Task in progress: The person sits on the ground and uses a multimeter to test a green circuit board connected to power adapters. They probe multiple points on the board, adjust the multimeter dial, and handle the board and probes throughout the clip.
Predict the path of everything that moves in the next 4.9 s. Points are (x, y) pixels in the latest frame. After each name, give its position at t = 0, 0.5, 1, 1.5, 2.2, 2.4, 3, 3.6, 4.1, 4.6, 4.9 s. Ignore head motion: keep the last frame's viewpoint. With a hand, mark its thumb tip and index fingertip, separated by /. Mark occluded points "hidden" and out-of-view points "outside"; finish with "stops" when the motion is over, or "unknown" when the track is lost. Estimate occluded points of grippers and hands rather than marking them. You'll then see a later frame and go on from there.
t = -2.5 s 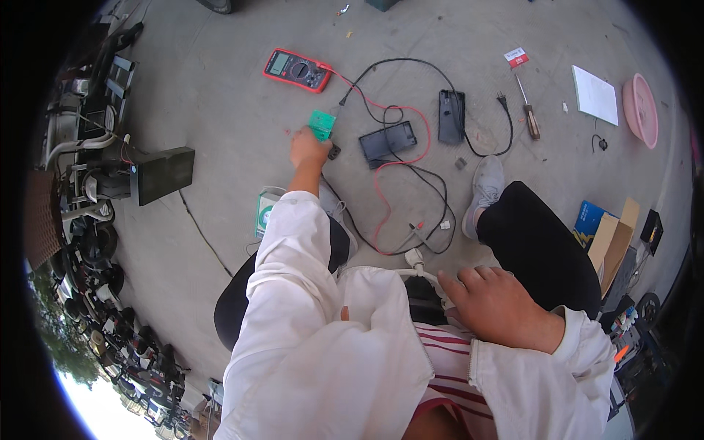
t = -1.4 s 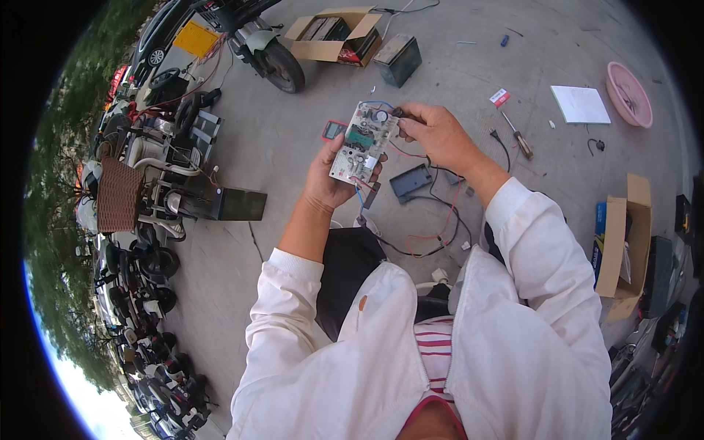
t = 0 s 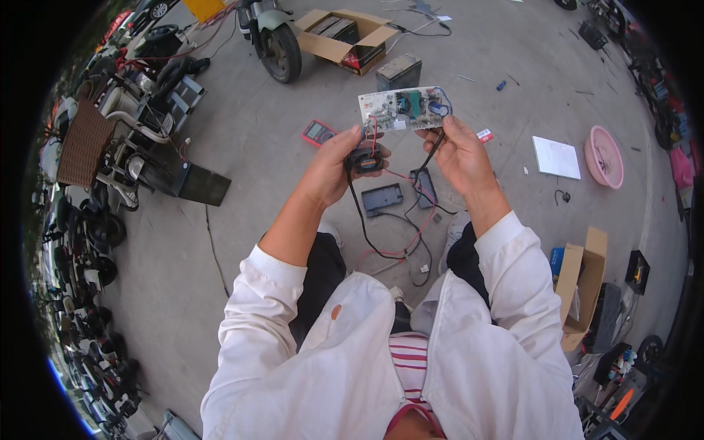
green and white circuit board: (404, 109) (400, 136) (394, 139) (390, 148) (389, 141) (396, 140) (397, 143) stops
small black wired cooling fan: (366, 161) (360, 164) (358, 160) (360, 156) (364, 151) (370, 165) (338, 158) (334, 163) (342, 156) (348, 155) (332, 141)
left hand: (353, 126)/(377, 135) (351, 126)/(372, 135) (363, 134)/(370, 131) (376, 172)/(364, 121) (370, 164)/(361, 115) (369, 159)/(362, 115) (338, 129)/(356, 119) (334, 143)/(357, 127) (332, 145)/(355, 123) (359, 170)/(358, 125) (326, 126)/(344, 128)
right hand: (449, 116)/(432, 112) (444, 115)/(425, 121) (428, 123)/(415, 125) (409, 176)/(411, 128) (416, 146)/(404, 146) (426, 132)/(404, 152) (425, 130)/(400, 146) (426, 133)/(396, 154) stops

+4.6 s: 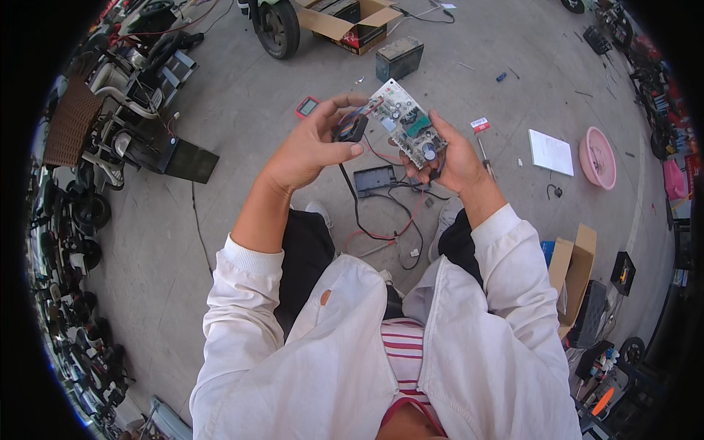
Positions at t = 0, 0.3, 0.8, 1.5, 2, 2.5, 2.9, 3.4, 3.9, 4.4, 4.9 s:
green and white circuit board: (406, 123) (403, 126) (394, 145) (390, 144) (387, 142) (385, 141) (380, 135) stops
small black wired cooling fan: (352, 129) (334, 114) (325, 110) (323, 108) (320, 104) (313, 101) (310, 102) (311, 101) (312, 101) (321, 105) (318, 108)
left hand: (364, 144)/(363, 99) (329, 98)/(347, 102) (318, 92)/(337, 106) (316, 89)/(329, 108) (308, 88)/(327, 102) (299, 86)/(326, 96) (295, 85)/(324, 94) (296, 85)/(325, 94) (295, 85)/(327, 94) (300, 92)/(338, 99) (297, 95)/(336, 101)
right hand: (434, 112)/(400, 130) (432, 112)/(397, 135) (426, 119)/(386, 146) (418, 125)/(384, 150) (417, 124)/(385, 154) (418, 122)/(383, 148) (420, 120)/(390, 145) (411, 126)/(393, 147) (411, 126)/(397, 145) (412, 125)/(402, 141) (413, 127)/(406, 139)

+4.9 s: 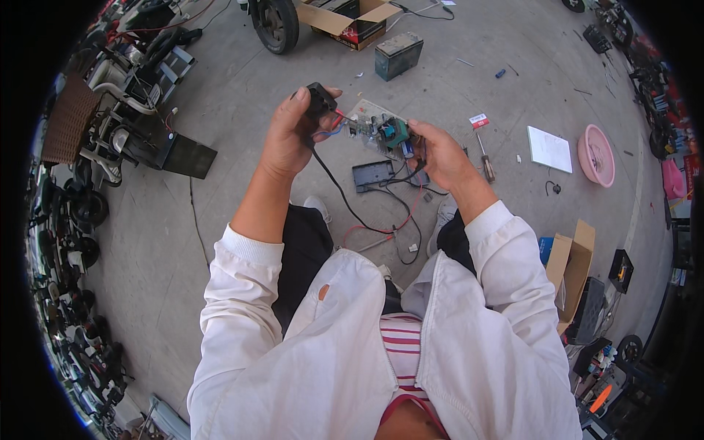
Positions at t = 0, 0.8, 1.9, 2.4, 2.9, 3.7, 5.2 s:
green and white circuit board: (380, 129) (376, 128) (374, 132) (378, 133) (375, 132) (369, 130) (383, 100)
small black wired cooling fan: (319, 101) (310, 94) (310, 92) (316, 92) (314, 92) (306, 90) (349, 93)
left hand: (298, 87)/(338, 94) (293, 78)/(323, 85) (296, 80)/(322, 88) (304, 81)/(327, 91) (300, 82)/(325, 89) (291, 79)/(318, 85) (372, 120)/(374, 106)
right hand: (413, 121)/(406, 133) (411, 125)/(395, 128) (412, 124)/(395, 131) (419, 121)/(399, 127) (416, 121)/(396, 127) (399, 136)/(391, 129) (398, 124)/(405, 106)

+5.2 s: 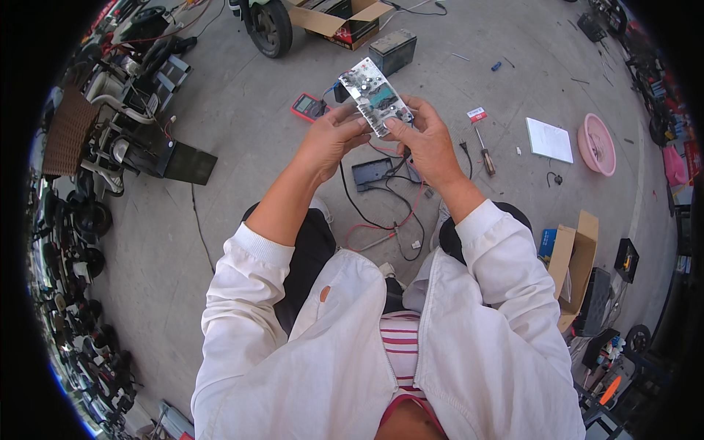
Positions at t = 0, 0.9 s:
right hand: (391, 120)/(398, 102) (408, 111)/(391, 117)

